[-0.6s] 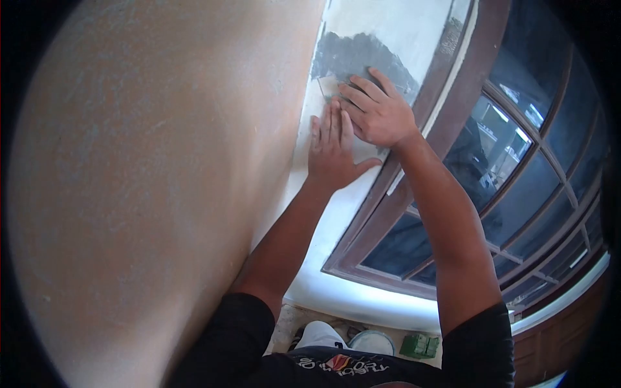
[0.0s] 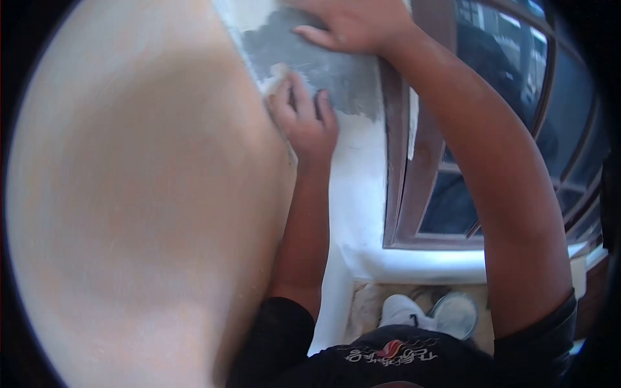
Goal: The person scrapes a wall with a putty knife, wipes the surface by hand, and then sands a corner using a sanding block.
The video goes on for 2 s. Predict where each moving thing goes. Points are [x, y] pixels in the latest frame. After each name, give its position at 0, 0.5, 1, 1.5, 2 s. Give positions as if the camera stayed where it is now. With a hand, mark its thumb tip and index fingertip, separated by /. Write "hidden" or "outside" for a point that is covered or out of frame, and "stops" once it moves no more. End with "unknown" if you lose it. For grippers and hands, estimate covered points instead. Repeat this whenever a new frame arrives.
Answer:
small beige sandpaper piece: [279, 74] [272, 58] [264, 70] [277, 50] [286, 66]
left hand: [332, 96]/[298, 72] [352, 88]/[287, 61] [354, 92]/[280, 69] [372, 92]/[298, 50] [377, 108]/[311, 70]
right hand: [302, 26]/outside [312, 29]/outside [312, 24]/outside stops

